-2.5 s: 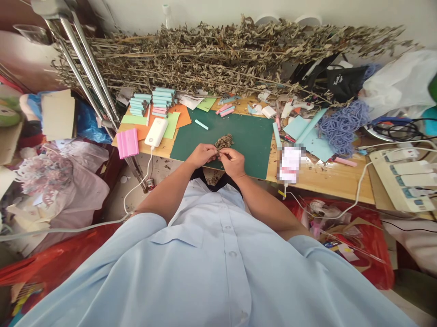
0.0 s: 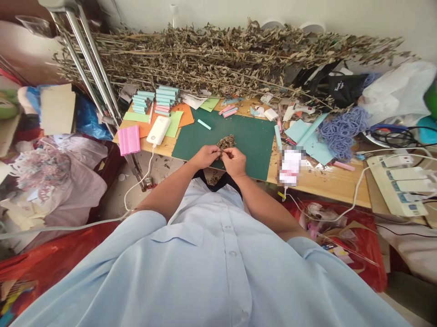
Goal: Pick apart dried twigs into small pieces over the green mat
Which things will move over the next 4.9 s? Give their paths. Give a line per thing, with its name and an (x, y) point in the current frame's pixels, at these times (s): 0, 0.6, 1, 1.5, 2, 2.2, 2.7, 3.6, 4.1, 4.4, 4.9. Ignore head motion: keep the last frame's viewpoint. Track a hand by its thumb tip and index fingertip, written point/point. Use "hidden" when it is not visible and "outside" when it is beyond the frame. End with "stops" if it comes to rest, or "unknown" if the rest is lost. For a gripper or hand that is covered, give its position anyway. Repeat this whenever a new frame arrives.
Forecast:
left hand: (220, 154)/(219, 158) (221, 152)/(220, 157) (221, 153)/(218, 159) (221, 152)/(218, 158) (221, 147)/(218, 156) (220, 150)/(218, 157) (219, 152)/(219, 155) (219, 152)/(217, 157) (220, 152)/(219, 152) (219, 153)/(219, 152) (220, 152)/(220, 149)

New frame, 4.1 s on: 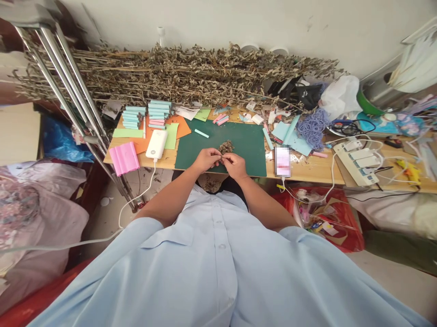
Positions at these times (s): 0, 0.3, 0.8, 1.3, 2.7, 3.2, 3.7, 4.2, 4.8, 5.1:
dried twig sprig: (221, 156) (222, 158) (221, 156) (222, 157) (222, 156) (222, 157) (222, 155) (217, 154) (210, 153) (211, 153)
left hand: (222, 157)/(221, 157) (221, 158)/(221, 158) (223, 157)/(222, 154) (223, 157)/(222, 155) (224, 159)/(222, 156) (222, 158)/(222, 157) (222, 155)/(221, 155) (217, 157)/(218, 152) (213, 155)/(214, 148) (213, 155)/(214, 148)
right hand: (223, 158)/(221, 159) (225, 157)/(224, 157) (223, 157)/(221, 156) (225, 157)/(222, 157) (225, 157)/(222, 155) (227, 154)/(227, 154) (224, 157)/(223, 155) (235, 151)/(235, 150) (233, 157)/(230, 154) (220, 166)/(219, 158)

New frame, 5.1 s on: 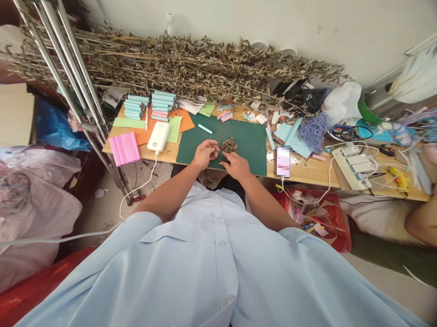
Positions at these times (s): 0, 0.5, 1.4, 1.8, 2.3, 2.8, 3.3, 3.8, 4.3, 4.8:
dried twig sprig: (214, 149) (214, 149) (212, 150) (213, 151) (214, 152) (224, 150) (225, 151) (221, 153) (226, 152) (225, 151)
left hand: (215, 151)/(217, 144) (216, 151)/(217, 145) (214, 149)/(215, 143) (215, 150)/(216, 144) (218, 151)/(219, 146) (223, 153)/(225, 154) stops
right hand: (221, 162)/(221, 155) (225, 154)/(223, 154) (223, 163)/(220, 160) (245, 157)/(244, 152) (242, 156)/(242, 149) (227, 154)/(228, 148) (227, 150)/(232, 148) (223, 169)/(220, 167) (227, 156)/(227, 152) (228, 152)/(229, 148)

